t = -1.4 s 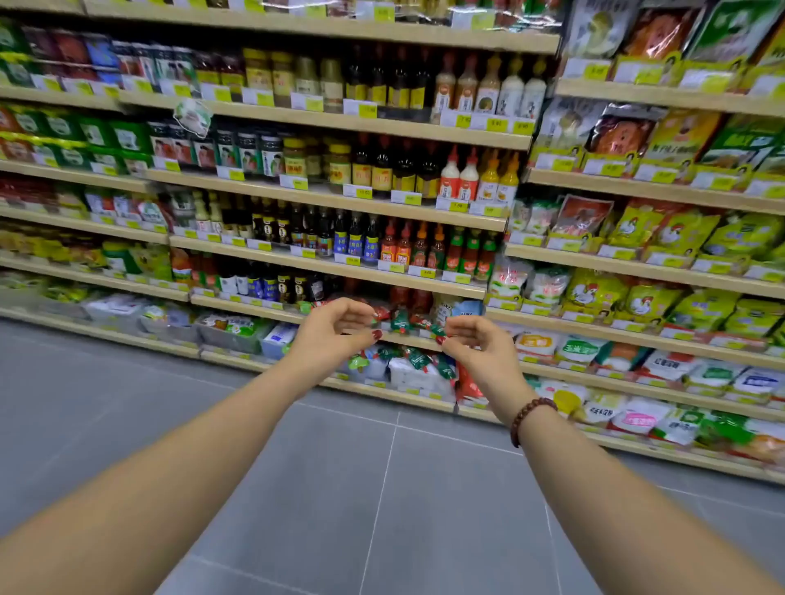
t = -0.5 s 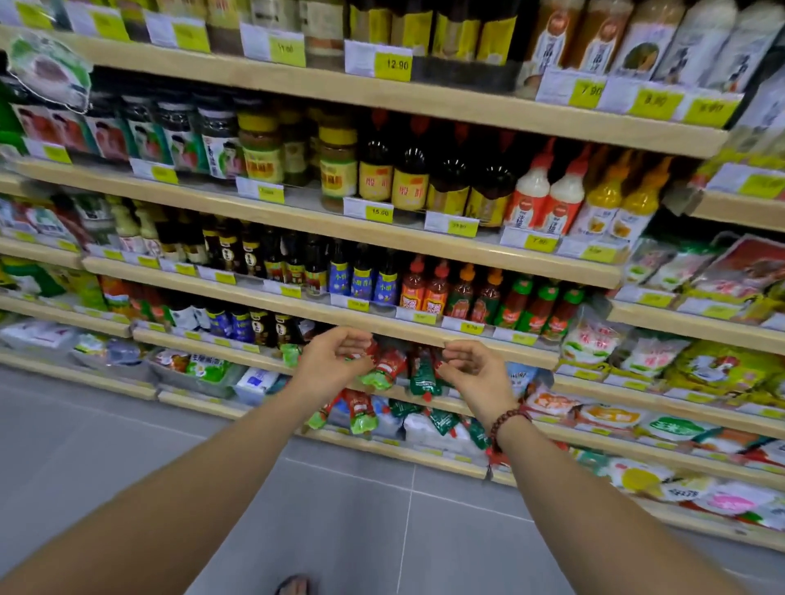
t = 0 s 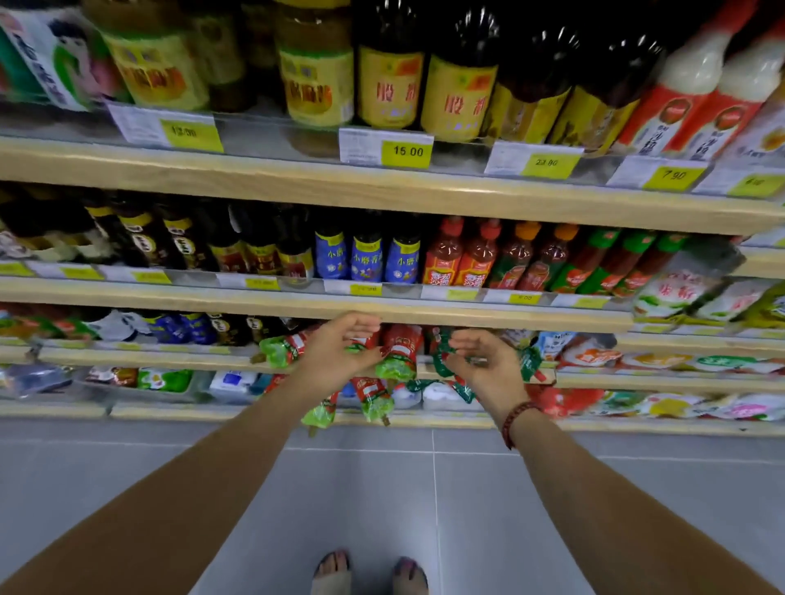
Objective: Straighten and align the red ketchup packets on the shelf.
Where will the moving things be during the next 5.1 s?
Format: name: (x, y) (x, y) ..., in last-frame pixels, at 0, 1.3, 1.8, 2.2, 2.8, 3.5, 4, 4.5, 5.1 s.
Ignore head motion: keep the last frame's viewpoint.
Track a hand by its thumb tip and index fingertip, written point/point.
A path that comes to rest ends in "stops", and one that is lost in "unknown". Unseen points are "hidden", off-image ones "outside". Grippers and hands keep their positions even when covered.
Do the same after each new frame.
red ketchup pouch with green top: hidden (426, 317) (426, 317) (427, 306) (423, 300) (375, 332) (355, 300) (348, 293) (344, 287)
left hand: (383, 353)/(382, 322) (397, 330)/(403, 313) (407, 313)/(406, 284) (407, 316)/(407, 288) (386, 313)/(383, 289) (377, 324)/(376, 306) (359, 295)/(353, 272) (348, 294)/(343, 272) (341, 295)/(335, 265)
right hand: (444, 358)/(450, 341) (438, 332)/(443, 318) (439, 311)/(449, 293) (429, 296)/(437, 284) (424, 283)/(436, 273) (379, 308)/(388, 291) (381, 334)/(382, 322) (379, 341)/(376, 339) (381, 341)/(376, 341)

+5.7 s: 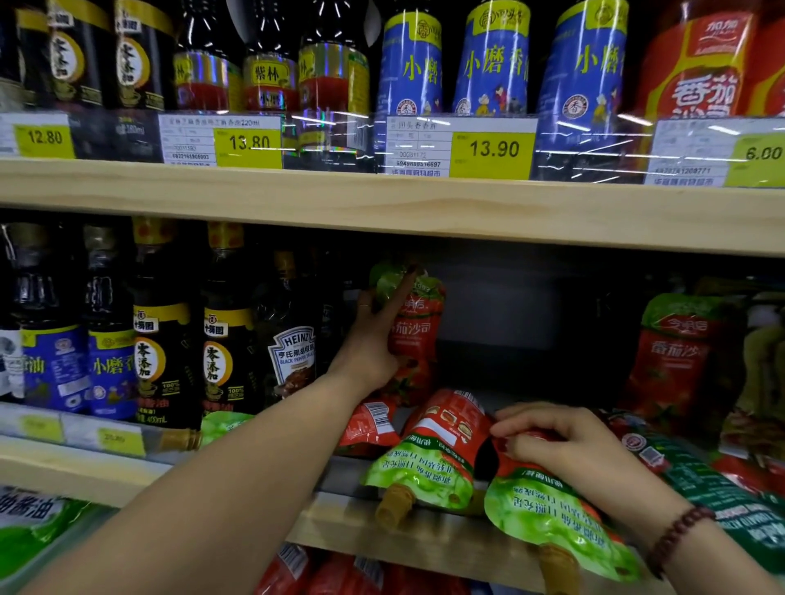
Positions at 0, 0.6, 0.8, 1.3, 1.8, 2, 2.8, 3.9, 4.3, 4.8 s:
red ketchup pouch with green top: (412, 336) (396, 331) (396, 331) (389, 325) stops
red ketchup pouch with green top: (671, 358) (671, 358) (671, 358) (671, 358) (671, 358) (671, 358) (670, 365) (666, 354) (640, 368) (540, 341)
left hand: (411, 354)/(414, 270) (387, 347)/(387, 270) (393, 351)/(388, 270) (443, 367)/(433, 339) (614, 428)/(615, 397) (627, 470)/(633, 432) (609, 498)/(628, 460) (599, 392)/(562, 323) (645, 392)/(626, 347) (554, 367)/(541, 319)
right hand: (498, 449)/(485, 437) (500, 447)/(488, 432) (499, 448)/(487, 431) (505, 434)/(503, 416) (711, 372)/(709, 348) (739, 383)/(746, 347) (660, 328)/(698, 294) (681, 311)/(695, 294) (651, 324)/(671, 299) (592, 399)/(604, 335)

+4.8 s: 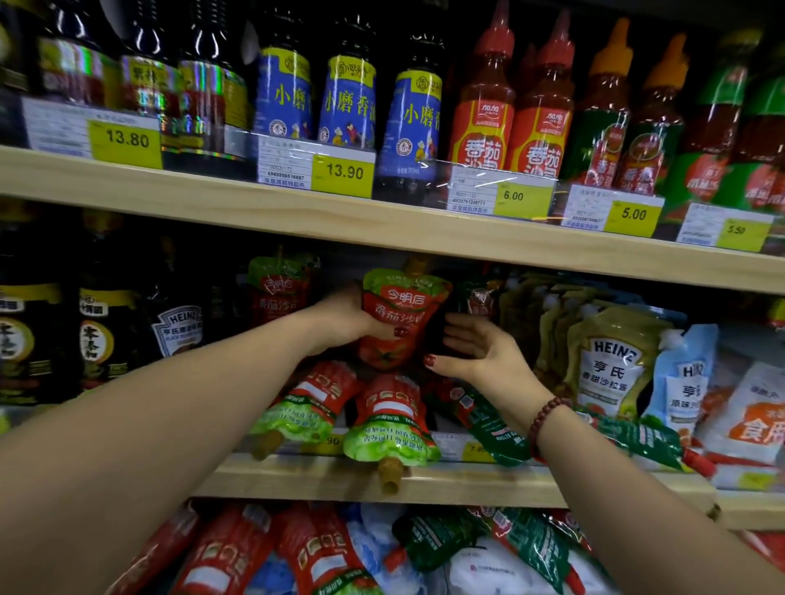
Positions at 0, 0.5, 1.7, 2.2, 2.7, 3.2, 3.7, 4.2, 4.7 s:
red ketchup pouch with green top: (397, 319) (341, 316) (340, 316) (341, 315) (346, 312) stops
red ketchup pouch with green top: (391, 421) (391, 421) (391, 421) (391, 421) (391, 421) (391, 421) (391, 421) (392, 423) (399, 375)
left hand: (404, 339)/(400, 303) (344, 339)/(351, 315) (318, 420)/(326, 388) (319, 422)/(327, 387) (316, 422)/(325, 386) (319, 424)/(328, 391) (342, 393)/(346, 375) (361, 414)/(390, 400) (350, 381)/(373, 338)
right hand: (424, 360)/(441, 314) (353, 305)/(364, 278) (348, 307)/(351, 295) (341, 348)/(344, 325) (347, 343)/(350, 322) (378, 342)/(382, 323) (409, 393)/(399, 376) (402, 478)/(382, 403) (420, 346)/(411, 342)

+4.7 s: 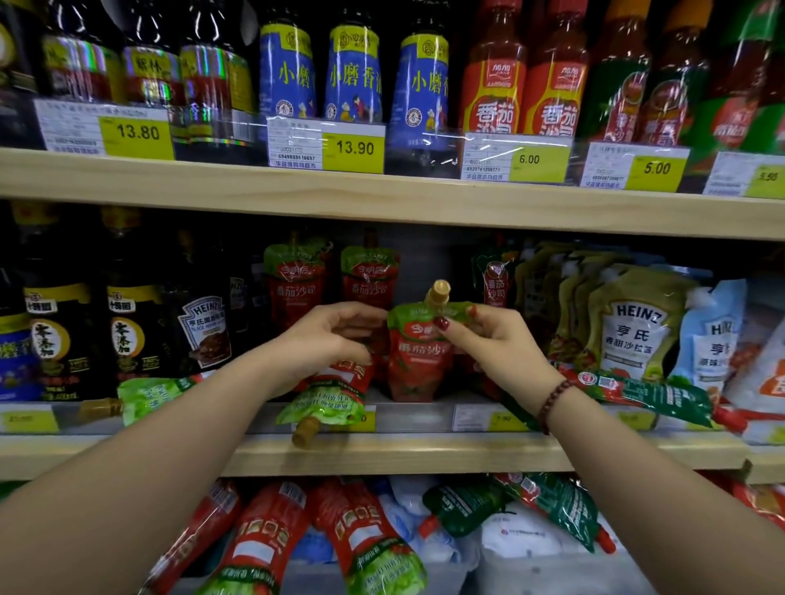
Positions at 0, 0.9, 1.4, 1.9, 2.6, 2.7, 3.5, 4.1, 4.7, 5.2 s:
red ketchup pouch with green top: (421, 351) (414, 346) (384, 298) (308, 275) (299, 284) (299, 295) (300, 308) (302, 309) (296, 307) (290, 306)
left hand: (373, 360)/(393, 316) (414, 368)/(414, 331) (384, 314)/(381, 284) (313, 285)/(310, 260) (307, 299)/(303, 271) (307, 307)/(305, 281) (296, 329)/(299, 296) (300, 322)/(281, 244) (301, 334)/(295, 256) (283, 336)/(286, 259)
right hand: (440, 321)/(432, 317) (424, 340)/(422, 334) (386, 402)/(408, 354) (385, 400)/(415, 413) (385, 404)/(405, 404) (385, 404)/(405, 405) (383, 407)/(404, 408) (385, 404)/(404, 406) (387, 406)/(404, 405) (384, 405)/(410, 414)

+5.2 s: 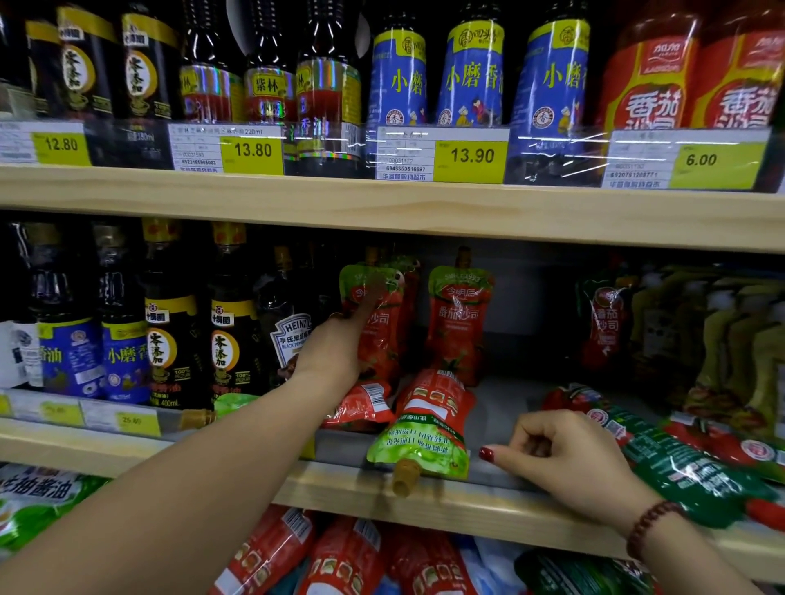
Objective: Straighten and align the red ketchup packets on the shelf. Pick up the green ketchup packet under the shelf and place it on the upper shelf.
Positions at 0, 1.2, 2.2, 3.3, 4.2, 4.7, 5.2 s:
red ketchup pouch with green top: (426, 424) (440, 384) (454, 363) (453, 343) (450, 340) (449, 325) (449, 325)
red ketchup pouch with green top: (341, 407) (341, 407) (341, 407) (341, 407) (341, 407) (270, 429) (237, 431)
left hand: (366, 358)/(375, 278) (382, 356)/(400, 346) (463, 412)/(439, 347) (442, 383)/(445, 296) (434, 371)/(440, 293) (306, 386)/(322, 370) (273, 395)/(283, 396)
right hand: (483, 453)/(512, 466) (443, 374)/(433, 357) (463, 453)/(502, 460) (467, 459)/(516, 471) (467, 457)/(515, 470) (352, 433)/(361, 389) (305, 425)/(292, 390)

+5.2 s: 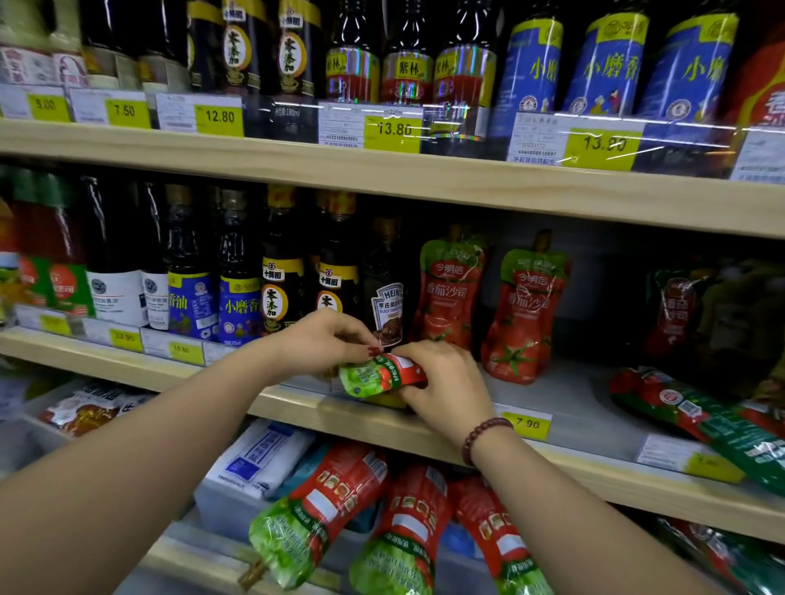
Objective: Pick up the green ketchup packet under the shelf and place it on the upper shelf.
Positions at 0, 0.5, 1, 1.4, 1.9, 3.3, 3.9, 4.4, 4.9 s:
red ketchup pouch with green top: (383, 373) (494, 329) (506, 327) (483, 322) (445, 311) stops
red ketchup pouch with green top: (503, 540) (503, 540) (503, 540) (503, 540) (503, 540) (503, 540) (503, 540) (504, 542) (493, 508)
left hand: (375, 351)/(383, 353) (440, 350)/(440, 315) (491, 379)/(493, 342) (455, 389)/(420, 385) (454, 386)/(414, 386) (475, 384)/(461, 389) (501, 401)/(493, 395) (516, 405)/(521, 404) (524, 392)/(530, 390)
right hand: (401, 380)/(388, 349) (488, 324)/(483, 324) (484, 349)/(501, 324) (466, 335)/(477, 315) (431, 342)/(444, 313) (513, 405)/(520, 380) outside/(498, 530) outside/(498, 548) (547, 525)/(524, 520)

